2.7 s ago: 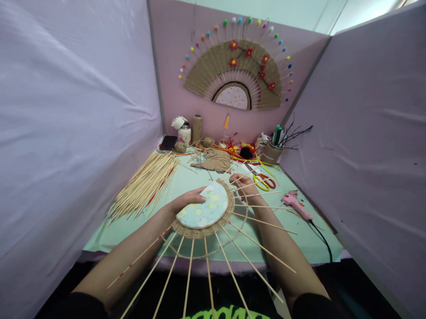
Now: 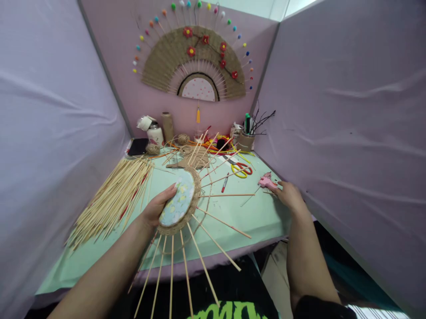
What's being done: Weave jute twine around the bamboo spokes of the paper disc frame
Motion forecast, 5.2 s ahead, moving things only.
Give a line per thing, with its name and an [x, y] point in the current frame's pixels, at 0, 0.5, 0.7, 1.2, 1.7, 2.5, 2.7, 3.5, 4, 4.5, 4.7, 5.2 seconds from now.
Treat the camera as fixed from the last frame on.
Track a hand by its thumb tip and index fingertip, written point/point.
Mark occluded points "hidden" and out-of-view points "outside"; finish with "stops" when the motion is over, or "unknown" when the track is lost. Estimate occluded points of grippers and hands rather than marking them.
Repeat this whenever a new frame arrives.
paper disc frame with bamboo spokes: [180, 200] [182, 199] [184, 199] [184, 199] [185, 199] [185, 200] [185, 200] [186, 203] [188, 207] [189, 208] [189, 209] [192, 214]
pink hot glue gun: [270, 183] [279, 171] [272, 163] [226, 167] [223, 168] [223, 169] [221, 168] [270, 187] [267, 193] stops
jute twine strand: [209, 184] [212, 182] [214, 180] [213, 175] [215, 176] [214, 176] [214, 177] [218, 178] [218, 178] [215, 174] [217, 172] [226, 169]
left hand: [178, 190]/[185, 180] [179, 189]/[187, 180] [180, 189]/[188, 180] [179, 189]/[188, 183] [180, 189]/[190, 181] [179, 189]/[188, 184] [179, 189]/[190, 183] [181, 194]/[191, 184] [183, 196]/[193, 187] [185, 196]/[195, 190] [186, 195]/[197, 190] [189, 200]/[200, 196]
right hand: [269, 184]/[274, 184] [274, 172]/[276, 178] [271, 163]/[262, 165] [230, 168]/[220, 169] [227, 169]/[219, 173] [227, 169]/[218, 171] [227, 170]/[218, 172] [269, 187]/[274, 184] [198, 184]/[196, 181] [205, 170]/[207, 171] [207, 166]/[210, 167] [228, 156]/[228, 152]

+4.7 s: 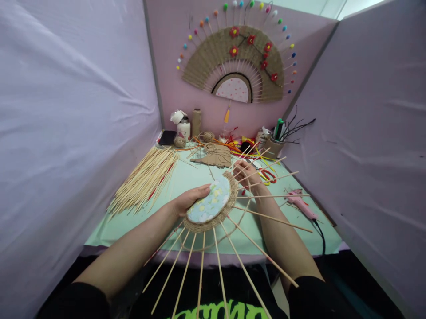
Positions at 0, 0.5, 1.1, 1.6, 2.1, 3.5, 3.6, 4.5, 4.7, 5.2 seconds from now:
paper disc frame with bamboo spokes: [212, 203] [214, 208] [217, 214] [217, 212] [215, 193] [219, 203] stops
jute twine strand: [242, 173] [251, 172] [252, 171] [234, 176] [240, 170] [229, 173] stops
left hand: [212, 189]/[221, 186] [214, 195]/[223, 193] [217, 201]/[226, 199] [217, 200]/[226, 197] [212, 185]/[216, 179] [216, 167]/[212, 169] [216, 167]/[211, 168] [213, 166]/[210, 168] stops
right hand: [233, 165]/[235, 167] [256, 158]/[257, 154] [252, 160]/[256, 156] [220, 174]/[223, 172] [233, 165]/[233, 164] [224, 174]/[223, 169] stops

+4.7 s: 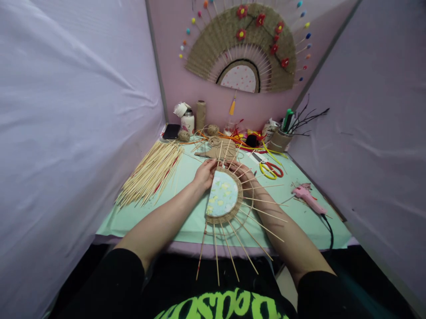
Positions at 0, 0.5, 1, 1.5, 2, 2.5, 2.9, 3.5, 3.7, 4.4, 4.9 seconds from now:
left hand: [218, 158]/[214, 161] [218, 158]/[213, 160] [221, 157]/[218, 161] [221, 157]/[216, 160] [226, 164]/[223, 162] stops

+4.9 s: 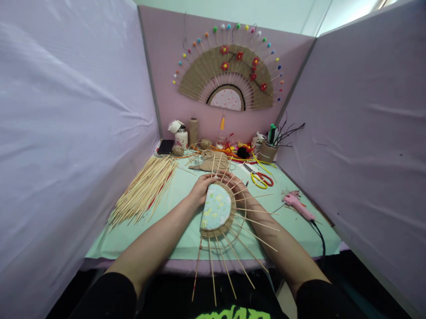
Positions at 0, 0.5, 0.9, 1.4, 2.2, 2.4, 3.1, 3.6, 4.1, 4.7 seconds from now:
jute twine strand: [230, 177] [230, 178] [230, 177] [230, 178] [232, 177] [230, 176] [235, 184] [234, 181] [234, 181] [239, 182]
left hand: [219, 178]/[216, 175] [219, 178]/[217, 175] [219, 178]/[217, 175] [220, 179]/[218, 176] [215, 177]/[215, 180] [216, 176]/[218, 179] [228, 189]/[227, 185] [224, 188]/[226, 180] [224, 188]/[224, 176] [221, 185]/[220, 176]
right hand: [222, 179]/[222, 171] [222, 178]/[221, 171] [222, 178]/[222, 171] [222, 179]/[221, 171] [223, 179]/[222, 172] [220, 181]/[221, 174] [219, 187]/[217, 182] [221, 185]/[219, 178] [222, 183]/[221, 174] [253, 179]/[253, 174]

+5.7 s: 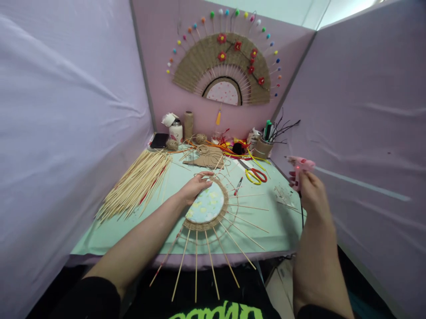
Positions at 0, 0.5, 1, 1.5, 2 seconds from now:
pink hot glue gun: [302, 168] [236, 168] stops
right hand: [298, 170]/[290, 172] [238, 168]/[234, 177] [236, 169]/[235, 179] stops

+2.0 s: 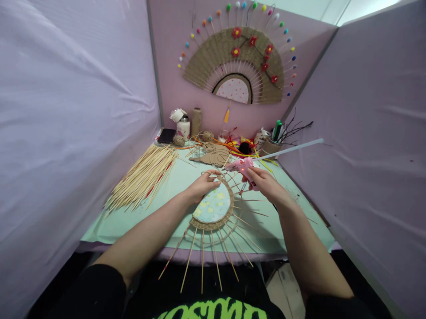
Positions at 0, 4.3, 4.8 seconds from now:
paper disc frame with bamboo spokes: [214, 205] [215, 192] [214, 192]
pink hot glue gun: [245, 168] [294, 200] [294, 200]
jute twine strand: [233, 180] [217, 155] [217, 156]
left hand: [224, 184]/[220, 174] [205, 153]/[204, 157] [205, 155]/[201, 150]

